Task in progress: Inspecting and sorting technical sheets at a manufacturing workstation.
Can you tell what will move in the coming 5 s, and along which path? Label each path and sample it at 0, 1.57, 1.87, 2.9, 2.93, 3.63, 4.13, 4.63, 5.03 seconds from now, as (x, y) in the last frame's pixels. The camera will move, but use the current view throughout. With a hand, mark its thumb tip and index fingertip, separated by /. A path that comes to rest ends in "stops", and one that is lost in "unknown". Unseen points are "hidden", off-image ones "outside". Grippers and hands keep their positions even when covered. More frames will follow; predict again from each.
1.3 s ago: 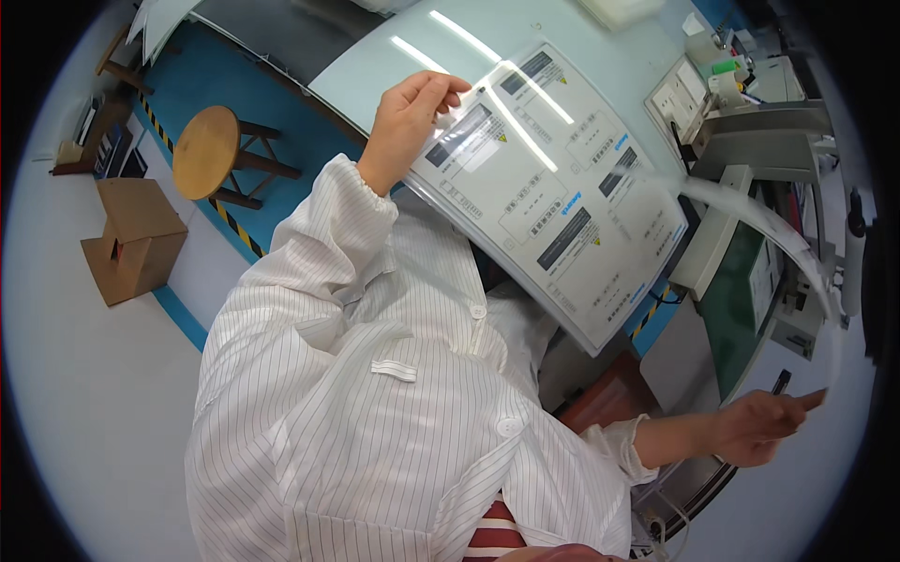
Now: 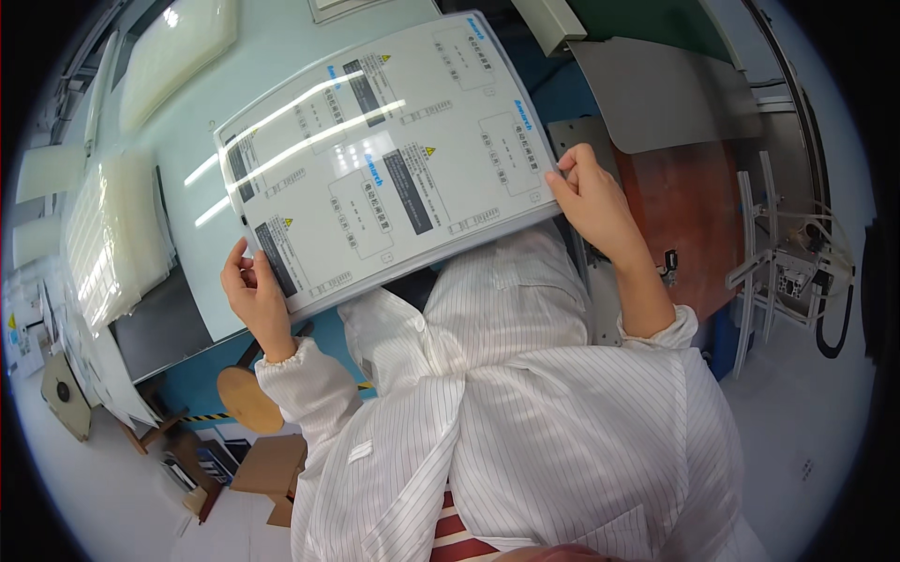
glossy printed label sheet: hidden (667, 8) outside (367, 166) (367, 164) (383, 157) stops
right hand: (556, 177)/(569, 171) (686, 58)/(678, 58) (705, 31)/(700, 29) (573, 191)/(576, 203) (571, 191)/(575, 204) (561, 196)/(578, 211) (578, 171)/(592, 179) (680, 74)/(669, 69) (690, 63)/(678, 61)

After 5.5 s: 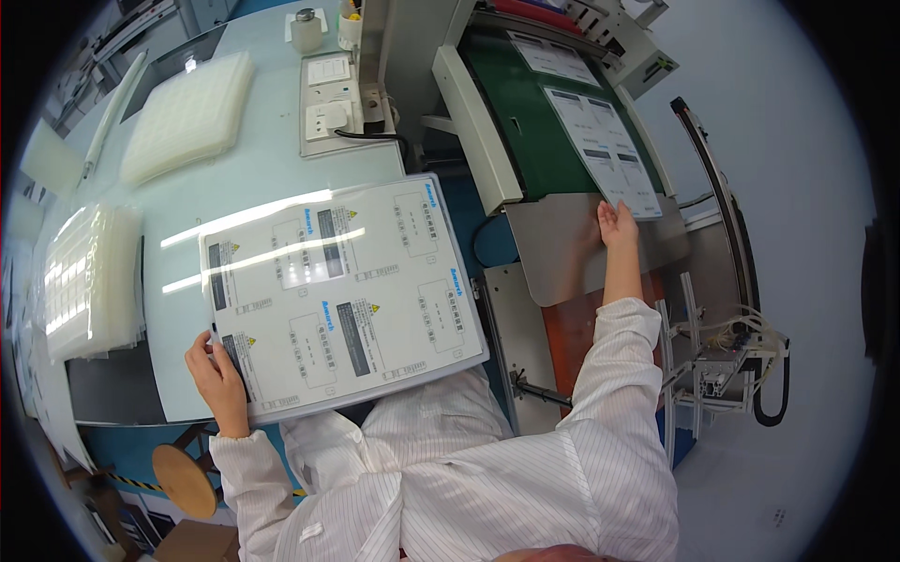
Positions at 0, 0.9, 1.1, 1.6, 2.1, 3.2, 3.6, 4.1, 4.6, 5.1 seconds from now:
glossy printed label sheet: (603, 148) (417, 108) (308, 301) (324, 302) (329, 299) (341, 295) (341, 295) (341, 295) (341, 295) hidden
glossy printed label sheet: (553, 58) (553, 58) (553, 58) (553, 58) (553, 58) (553, 58) (596, 133) (606, 144) (382, 147) (333, 306)
left hand: (213, 345)/(206, 333) (207, 353)/(213, 342) (198, 355)/(225, 356) (223, 351)/(221, 346) (225, 351)/(221, 347) (211, 353)/(204, 344) (213, 354)/(208, 346) (218, 354)/(212, 345) (212, 359)/(208, 349) (223, 346)/(226, 344)
right hand: (618, 203)/(612, 203) (664, 249)/(650, 178) (528, 295)/(512, 261) (491, 323)/(496, 338) (486, 327)/(496, 330) (611, 184)/(601, 185) (614, 194)/(608, 192) (626, 161)/(632, 152) (603, 251)/(590, 200) (492, 314)/(488, 312)

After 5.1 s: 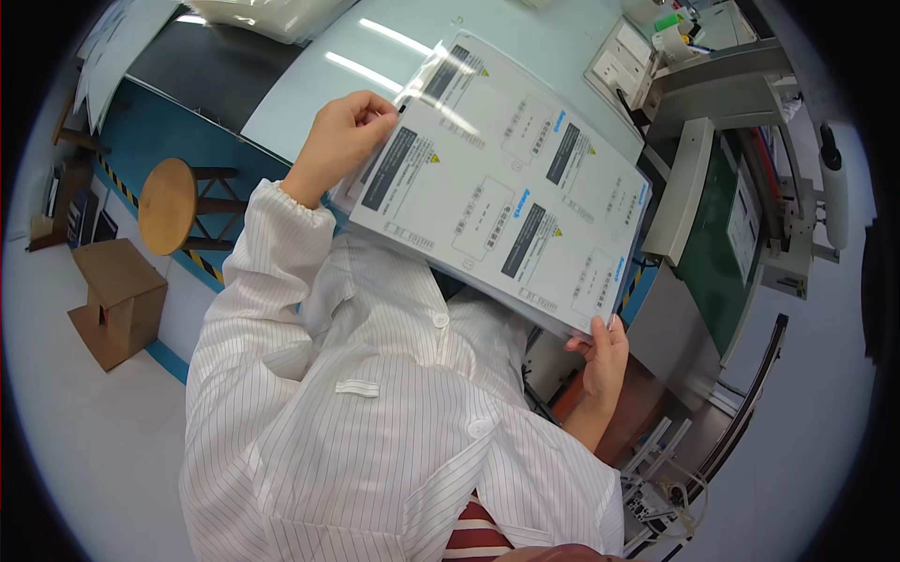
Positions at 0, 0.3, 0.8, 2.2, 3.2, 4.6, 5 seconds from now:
glossy printed label sheet: (744, 225) (744, 225) (744, 225) (744, 225) (789, 233) (505, 187) (508, 188)
left hand: (392, 120)/(391, 122) (396, 111)/(389, 111) (397, 111)/(388, 109) (384, 119)/(377, 98) (398, 121)/(393, 98) (384, 133)/(364, 143) (381, 130)/(377, 114)
right hand: (598, 315)/(593, 310) (585, 321)/(583, 338) (577, 323)/(585, 343) (706, 324)/(698, 316) (798, 370)/(817, 343) (586, 320)/(591, 325) (578, 323)/(592, 326)

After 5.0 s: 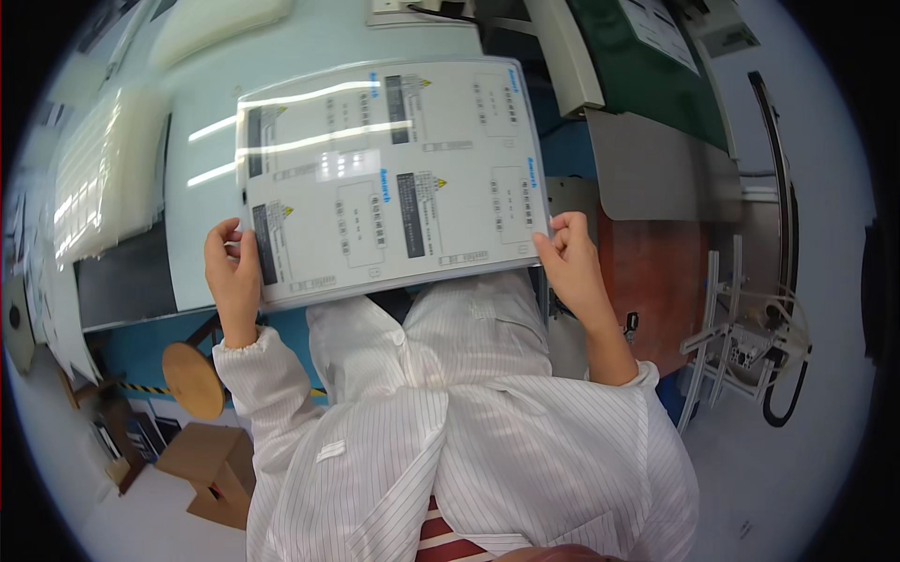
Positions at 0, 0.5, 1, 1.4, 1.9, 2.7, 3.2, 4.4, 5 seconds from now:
glossy printed label sheet: (660, 31) (660, 31) (660, 31) (685, 77) (715, 41) (350, 200) (368, 181) (396, 165) (396, 165)
glossy printed label sheet: hidden hidden hidden (641, 7) (641, 7) (641, 7) (641, 7) (641, 7) (687, 70)
left hand: (248, 233)/(238, 223) (249, 219)/(236, 205) (244, 220)/(230, 208) (243, 220)/(230, 209) (251, 218)/(237, 206) (249, 226)/(252, 226) (252, 232)/(244, 231) (249, 212)/(230, 203) (251, 208)/(232, 200)
right hand: (540, 236)/(557, 229) (604, 180)/(621, 165) (680, 129)/(670, 128) (690, 145)/(685, 146) (759, 112)/(761, 90) (550, 218)/(547, 215) (542, 228)/(558, 218) (682, 120)/(669, 117) (687, 134)/(673, 125)

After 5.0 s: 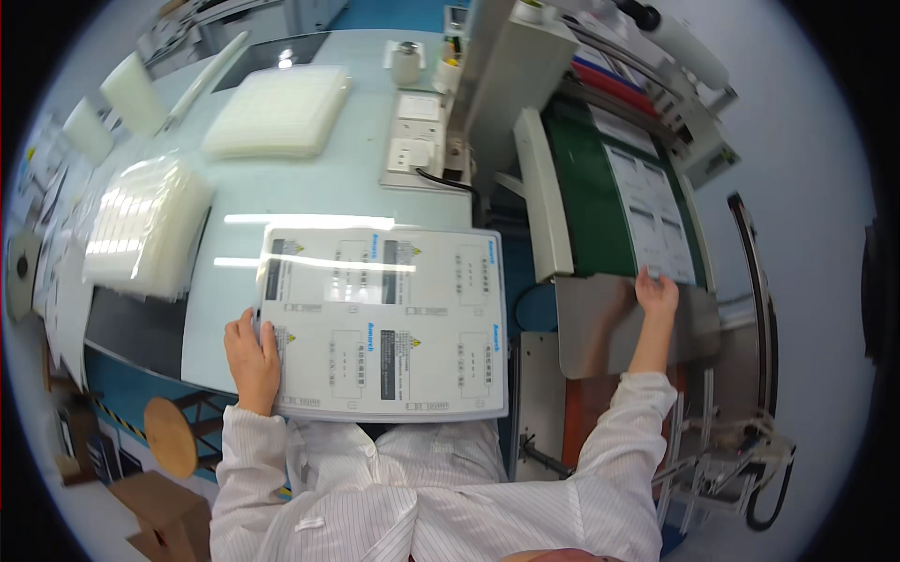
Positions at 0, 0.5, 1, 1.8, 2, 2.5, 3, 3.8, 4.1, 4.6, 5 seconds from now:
glossy printed label sheet: (651, 211) (644, 199) (629, 173) (352, 342) (360, 330) (373, 324) (376, 321) (383, 318) stops
glossy printed label sheet: (623, 129) (623, 129) (623, 129) (623, 129) (623, 129) (623, 129) (623, 129) (623, 129) (623, 129) (623, 129) (672, 268)
left hand: (260, 328)/(245, 315) (270, 327)/(252, 313) (270, 334)/(252, 319) (261, 355)/(264, 356) (261, 352)/(259, 354) (262, 356)/(254, 357) (262, 355)/(249, 354) (257, 334)/(249, 320) stops
right hand: (659, 270)/(646, 263) (660, 255)/(656, 258) (722, 227)/(727, 205) (527, 380)/(527, 375) (520, 364)/(524, 369) (510, 371)/(518, 374) (509, 376)/(521, 371) (573, 334)/(586, 323) (651, 298)/(649, 296) (664, 298)/(654, 310) (657, 339)/(657, 340)

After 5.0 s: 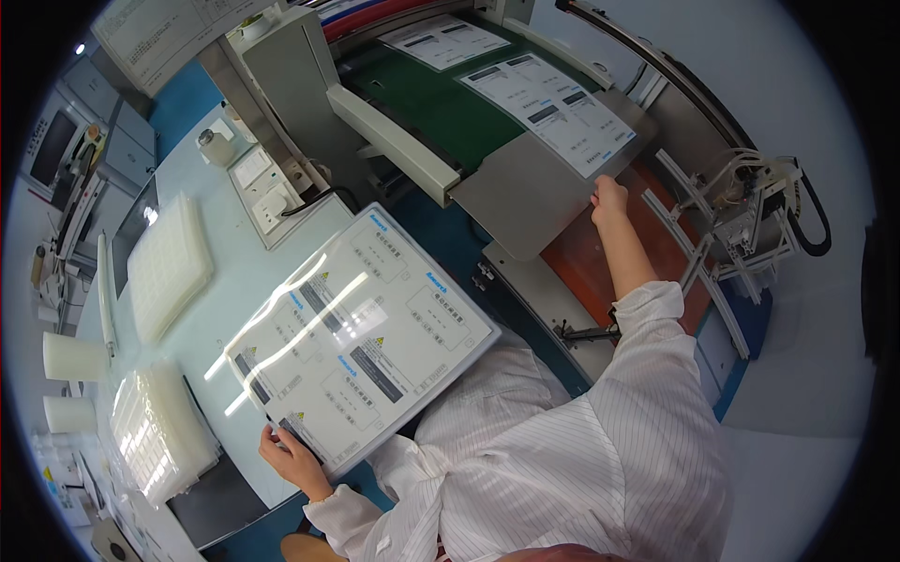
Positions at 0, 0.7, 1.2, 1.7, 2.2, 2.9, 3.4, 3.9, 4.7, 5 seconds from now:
glossy printed label sheet: (553, 108) (551, 115) (296, 206) (347, 355) (349, 349) (360, 329) (360, 329) (360, 329) (360, 329) hidden
glossy printed label sheet: (444, 41) (444, 41) (444, 41) (444, 41) (444, 41) (444, 41) (444, 41) (552, 97) (300, 107) (345, 336)
left hand: (279, 431)/(268, 426) (281, 428)/(271, 424) (278, 428)/(268, 424) (289, 433)/(301, 436) (307, 457)/(319, 467) (292, 431)/(276, 427) (283, 420)/(265, 418) (284, 418)/(267, 416) (272, 431)/(266, 425) (246, 450)/(279, 428)
right hand: (596, 174)/(598, 174) (594, 144)/(594, 141) (625, 130)/(607, 76) (506, 289)/(504, 281) (490, 293)/(499, 290) (505, 251)/(510, 234) (586, 147)/(581, 152) (603, 144)/(603, 151) (570, 75)/(532, 59) (484, 260)/(462, 245)

